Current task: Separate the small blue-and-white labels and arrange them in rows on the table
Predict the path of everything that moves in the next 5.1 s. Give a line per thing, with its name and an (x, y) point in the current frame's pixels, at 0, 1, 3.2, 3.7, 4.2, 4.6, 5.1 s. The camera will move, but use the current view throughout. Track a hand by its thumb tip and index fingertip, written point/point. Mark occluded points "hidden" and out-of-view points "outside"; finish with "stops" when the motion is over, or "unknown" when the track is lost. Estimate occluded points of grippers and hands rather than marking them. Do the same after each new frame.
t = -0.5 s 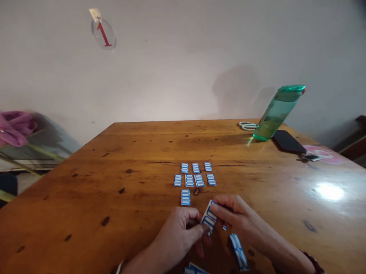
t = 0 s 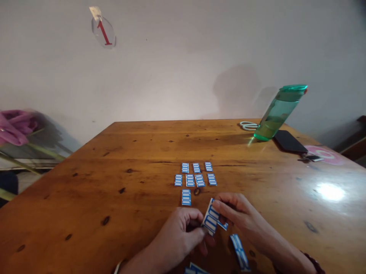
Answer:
blue-and-white label strip: (211, 218) (224, 207) hidden hidden (244, 235) stops
blue-and-white four-label sheet: (198, 269) (198, 269) (198, 269) (198, 269) (198, 269) outside (206, 226)
left hand: (208, 232)/(213, 237) (203, 273)/(211, 266) (194, 230)/(201, 232) (198, 258)/(204, 260) unknown
right hand: (209, 200)/(218, 220) (223, 200)/(225, 205) unknown

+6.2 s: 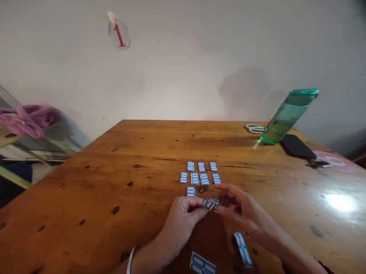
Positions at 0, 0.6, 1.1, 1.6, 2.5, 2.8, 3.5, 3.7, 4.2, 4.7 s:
small blue-and-white label strip: (216, 204) (217, 205) (218, 208) (224, 198) (214, 204) (213, 206) (212, 205) (211, 206) (193, 189) (193, 191)
blue-and-white four-label sheet: (208, 205) (213, 213) (218, 222) (211, 209) (210, 207) hidden hidden hidden (189, 201) (189, 202)
blue-and-white four-label sheet: (203, 265) (203, 265) (203, 265) (203, 265) (203, 265) (203, 265) (203, 265) (203, 265) (201, 259) (197, 249)
left hand: (212, 209)/(217, 215) (208, 212)/(221, 216) (210, 216)/(226, 223) (205, 207)/(204, 208) (213, 202)/(216, 199) (215, 204)/(216, 209) (215, 202)/(213, 208) (216, 203)/(213, 207) (196, 185)/(194, 188) (196, 187)/(195, 189)
right hand: (216, 207)/(212, 197) (218, 195)/(224, 219) (217, 199)/(223, 208) (226, 193)/(225, 196) (214, 198)/(220, 206) (211, 200)/(219, 207) (211, 200)/(220, 210) (212, 201)/(220, 210) (204, 253)/(204, 253) (202, 236)/(202, 249)

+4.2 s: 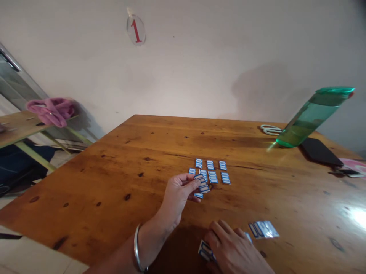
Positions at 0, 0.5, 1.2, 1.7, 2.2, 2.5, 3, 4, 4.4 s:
small blue-and-white label strip: (202, 184) (202, 186) (217, 208) (213, 205) hidden hidden hidden hidden hidden
blue-and-white four-label sheet: (206, 251) (203, 241) (224, 202) (223, 213) (219, 206) (219, 210) (221, 212) (213, 200) (210, 199)
long blue-and-white label sheet: (249, 238) (249, 238) (249, 238) (249, 238) (249, 238) (249, 238) (249, 238) (249, 238) (235, 219)
left hand: (205, 181)/(203, 184) (205, 182)/(203, 185) (219, 203)/(219, 206) (223, 199)/(217, 203) (224, 202)/(224, 206) (226, 205)/(228, 210) (227, 210)/(227, 216) (221, 198)/(215, 197) (218, 197)/(213, 196)
right hand: (209, 247)/(208, 246) (208, 230)/(207, 242) (223, 202)/(221, 198) (222, 206)/(219, 208) (224, 199)/(228, 209) (223, 201)/(229, 212) (222, 202)/(228, 209) unknown

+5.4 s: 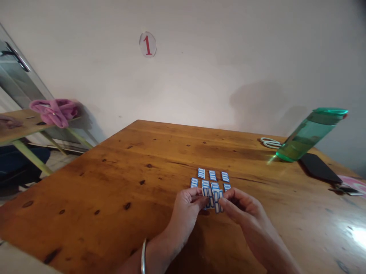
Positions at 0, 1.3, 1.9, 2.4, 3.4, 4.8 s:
blue-and-white label strip: hidden hidden hidden hidden (270, 250) (215, 202)
long blue-and-white label sheet: (218, 201) (214, 206) (220, 209) (214, 206) (209, 204) (206, 201)
left hand: (215, 196)/(217, 196) (220, 207)/(216, 192) (227, 212)/(222, 208) (221, 203)/(213, 204) (214, 200)/(204, 198) (209, 200)/(207, 200)
right hand: (219, 199)/(223, 208) (217, 194)/(217, 203) (219, 198)/(221, 206) (223, 196)/(220, 201) (263, 245)/(265, 249) (218, 192)/(218, 201)

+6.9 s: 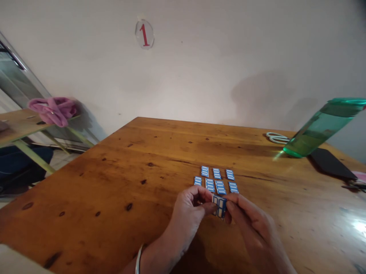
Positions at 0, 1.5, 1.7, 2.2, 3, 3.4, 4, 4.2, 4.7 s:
long blue-and-white label sheet: (220, 206) (225, 211) (227, 211) (225, 215) (213, 201) (218, 201) (220, 202) (220, 202) (216, 203)
left hand: (223, 205)/(214, 201) (235, 214)/(231, 224) (224, 202)/(224, 218) (236, 215)/(232, 229) (219, 204)/(211, 204) (218, 208)/(214, 205) (223, 204)/(221, 206) (223, 204)/(221, 208) (221, 203)/(218, 205)
right hand: (228, 202)/(224, 216) (225, 199)/(228, 207) (226, 198)/(228, 205) (222, 200)/(226, 206) (213, 207)/(216, 211) (221, 202)/(223, 208) (223, 202)/(223, 209) (223, 202)/(224, 209) (217, 208)/(212, 193)

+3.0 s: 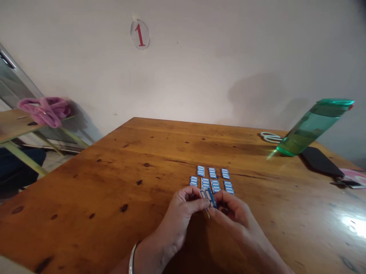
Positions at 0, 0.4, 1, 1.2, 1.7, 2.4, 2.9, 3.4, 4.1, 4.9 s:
left hand: (213, 202)/(206, 203) (213, 207)/(208, 204) (217, 202)/(215, 205) (217, 203)/(215, 207) (216, 202)/(213, 203) (215, 202)/(211, 205) (210, 196)/(213, 198) (213, 198)/(213, 202) (211, 209)/(220, 210) (211, 199)/(212, 208)
right hand: (208, 206)/(210, 210) (215, 201)/(218, 206) (217, 201)/(218, 207) (217, 201)/(219, 208) (212, 207)/(207, 192) (213, 206)/(206, 195) (215, 206)/(214, 192) (223, 202)/(220, 209) (219, 210)/(214, 212) (214, 201)/(216, 205)

